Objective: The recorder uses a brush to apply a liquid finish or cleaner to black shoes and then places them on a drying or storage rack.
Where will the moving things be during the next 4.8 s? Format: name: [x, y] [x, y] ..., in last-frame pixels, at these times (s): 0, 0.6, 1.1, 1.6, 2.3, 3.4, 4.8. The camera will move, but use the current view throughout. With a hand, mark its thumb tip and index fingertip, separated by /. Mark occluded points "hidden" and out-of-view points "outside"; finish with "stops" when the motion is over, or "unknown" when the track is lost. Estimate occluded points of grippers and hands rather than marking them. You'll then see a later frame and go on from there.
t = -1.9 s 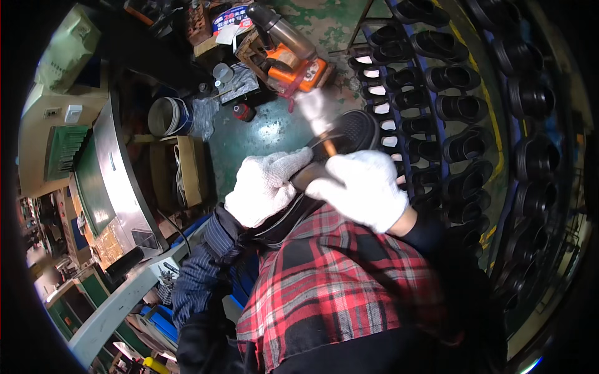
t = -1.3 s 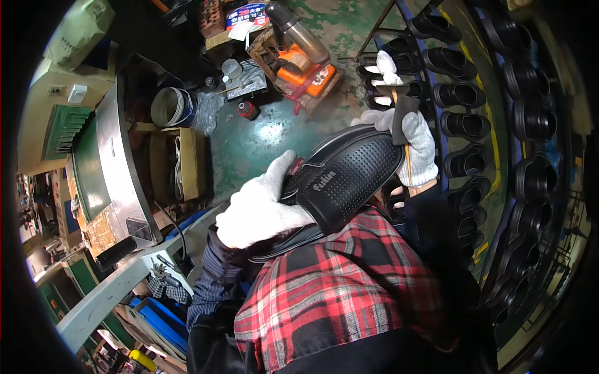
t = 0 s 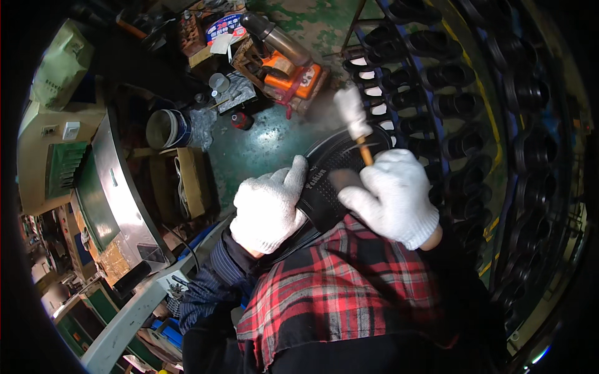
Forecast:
black slip-on shoe: [320, 192] [312, 183] [308, 187] [309, 174] [303, 187] [332, 259] [372, 253]
wooden-handled brush with white cloth tip: [361, 142] [368, 120] [330, 142] [397, 94] [359, 133] [414, 241] [441, 264]
small dark piece of sandpaper: [344, 180] [346, 150] [315, 177] [379, 115] [345, 116] [398, 258] [427, 270]
left hand: [312, 200]/[299, 159] [309, 188]/[289, 156] [306, 184]/[290, 157] [293, 173]/[282, 153] [270, 191]/[281, 191] [330, 256]/[351, 235] [381, 274]/[384, 269]
right hand: [341, 193]/[372, 193] [348, 163]/[369, 161] [319, 186]/[349, 190] [380, 124]/[386, 129] [347, 107]/[339, 111] [410, 255]/[406, 253] [420, 275]/[419, 281]

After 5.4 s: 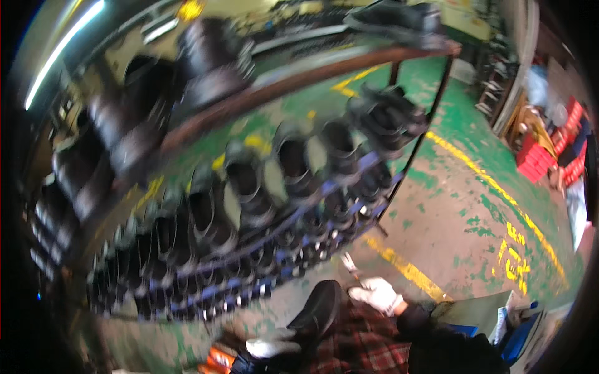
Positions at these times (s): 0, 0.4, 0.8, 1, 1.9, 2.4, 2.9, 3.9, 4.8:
black slip-on shoe: [311, 323] [400, 75] [357, 26] [366, 19] [366, 19] hidden hidden hidden hidden
black slip-on shoe: [212, 65] [212, 65] [212, 65] [218, 81] [283, 213] [309, 343] [274, 365] [256, 345] [245, 344]
wooden-handled brush with white cloth tip: [356, 275] [436, 270] [430, 265] [436, 262] [358, 265] hidden hidden [217, 332] [202, 342]
small dark piece of sandpaper: [391, 296] [428, 278] [421, 276] [429, 275] [343, 259] hidden hidden [210, 332] [199, 344]
left hand: [291, 345]/[292, 335] [415, 93]/[402, 68] outside outside [287, 365]/[260, 355] outside outside [257, 373]/[252, 370] [248, 370]/[244, 357]
right hand: [350, 292]/[355, 295] [424, 278]/[422, 285] [423, 266]/[421, 267] [418, 265]/[416, 263] [352, 278]/[339, 268] [402, 274]/[392, 279] [248, 350]/[248, 348] [206, 332]/[211, 335] [197, 345]/[201, 346]

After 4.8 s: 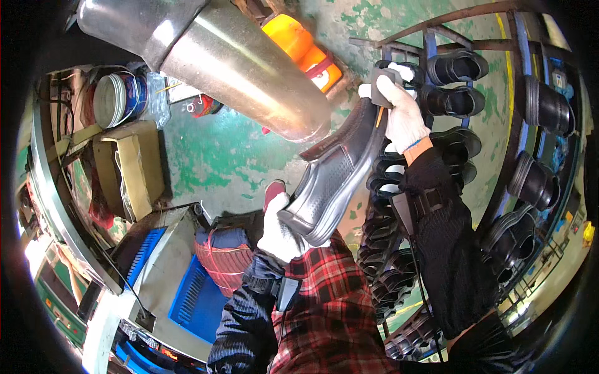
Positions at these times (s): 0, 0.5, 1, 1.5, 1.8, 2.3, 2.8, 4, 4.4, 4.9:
black slip-on shoe: [332, 173] [337, 157] [342, 170] [336, 226] [266, 370] outside outside outside outside outside
wooden-handled brush with white cloth tip: [384, 101] [393, 96] [417, 131] [421, 166] [352, 302] [219, 369] outside outside outside outside
small dark piece of sandpaper: [382, 86] [394, 77] [414, 113] [423, 170] [331, 329] [289, 366] outside outside outside outside
left hand: [278, 196]/[311, 190] [271, 188]/[285, 182] [309, 210]/[258, 154] [285, 260]/[237, 216] outside/[208, 354] outside outside outside outside outside
right hand: [383, 80]/[370, 79] [400, 70]/[377, 71] [424, 111]/[412, 105] [432, 159]/[413, 151] [327, 341]/[330, 329] outside outside outside outside outside

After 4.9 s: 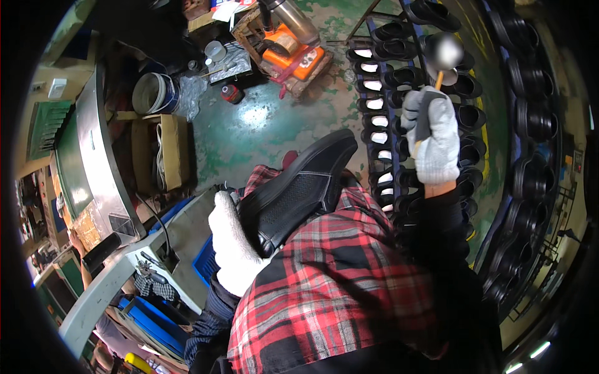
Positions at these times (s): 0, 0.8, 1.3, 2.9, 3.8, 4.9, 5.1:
black slip-on shoe: [298, 192] [289, 198] [293, 179] [324, 184] hidden hidden hidden
wooden-handled brush with white cloth tip: [440, 80] [364, 116] [426, 130] [446, 258] [358, 332] [415, 342] [409, 343]
small dark piece of sandpaper: [423, 117] [403, 129] [395, 134] hidden [356, 320] [410, 331] [405, 333]
left hand: [280, 223]/[219, 193] [280, 237]/[219, 191] [252, 228]/[223, 176] [250, 221]/[268, 211] unknown
right hand: [428, 98]/[414, 92] [325, 150]/[321, 134] [394, 129]/[394, 121] [414, 254]/[420, 242] [359, 321]/[357, 319] [410, 334]/[414, 329] [404, 336]/[407, 332]

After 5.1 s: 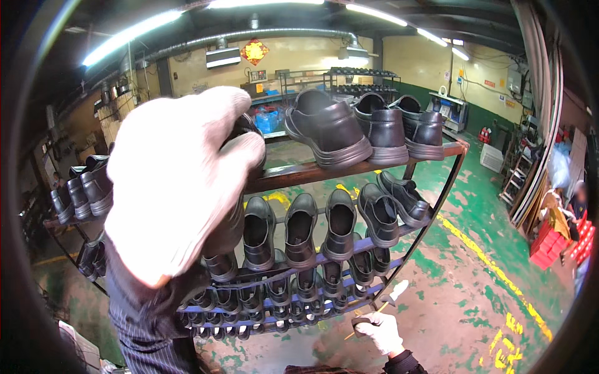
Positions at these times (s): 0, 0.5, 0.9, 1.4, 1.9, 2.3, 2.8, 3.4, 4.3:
black slip-on shoe: [328, 127] [333, 127] [317, 130] [317, 130] [317, 130] [317, 130] [312, 132] [321, 132] [310, 144]
black slip-on shoe: [239, 178] [179, 292] [181, 347] [238, 360] [275, 362] [294, 362] [294, 353] [298, 344] [275, 369]
wooden-handled brush with white cloth tip: [382, 308] [393, 163] [310, 271] [270, 351] [275, 360] [422, 201] [378, 147] [427, 149] [367, 231]
small dark piece of sandpaper: [360, 324] [331, 342] [309, 353] [282, 364] [289, 330] [300, 277] [323, 155] [383, 144] hidden
left hand: [253, 143]/[240, 102] [144, 343]/[127, 328] outside outside outside outside outside outside outside
right hand: [363, 325]/[362, 320] [352, 213]/[348, 195] [285, 322]/[281, 311] [281, 364]/[278, 365] outside [342, 218]/[348, 199] [315, 158]/[321, 141] [369, 145]/[377, 136] [320, 263]/[319, 253]

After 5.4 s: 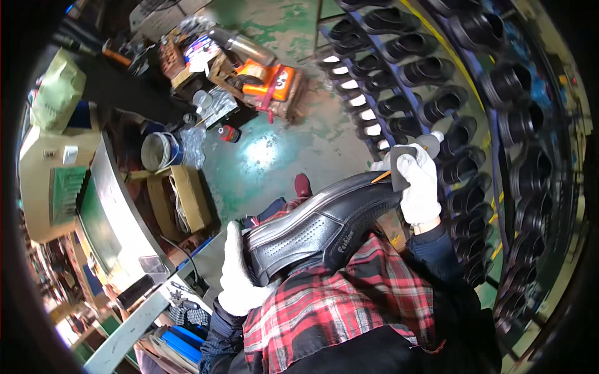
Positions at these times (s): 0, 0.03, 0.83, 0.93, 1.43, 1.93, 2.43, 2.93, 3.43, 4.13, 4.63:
black slip-on shoe: [318, 227] [312, 225] [293, 143] [295, 139] [300, 138] [307, 108] [292, 96] [301, 99] [307, 87] [279, 116] [282, 157]
wooden-handled brush with white cloth tip: [410, 159] [402, 152] [340, 78] [337, 76] [332, 80] [331, 68] [307, 70] [303, 66] [312, 53] [325, 65] [322, 64]
small dark piece of sandpaper: [401, 166] [394, 160] [344, 72] [340, 68] [333, 75] [325, 73] [309, 66] [304, 62] hidden hidden hidden
left hand: [278, 276]/[234, 224] [274, 273]/[226, 224] [279, 205]/[218, 179] [283, 207]/[228, 177] [268, 187]/[254, 174] [287, 131]/[279, 133] [287, 114]/[265, 117] [278, 122]/[302, 119] [281, 98]/[303, 109] [221, 141]/[244, 143] [238, 226]/[242, 186]
right hand: [397, 162]/[389, 157] [393, 153]/[384, 149] [339, 66]/[334, 68] [337, 63]/[330, 65] [330, 68]/[325, 69] [320, 68]/[321, 70] [305, 62]/[304, 64] [299, 59]/[298, 62] [315, 50]/[310, 57] [330, 52]/[312, 55] [328, 46]/[301, 41]

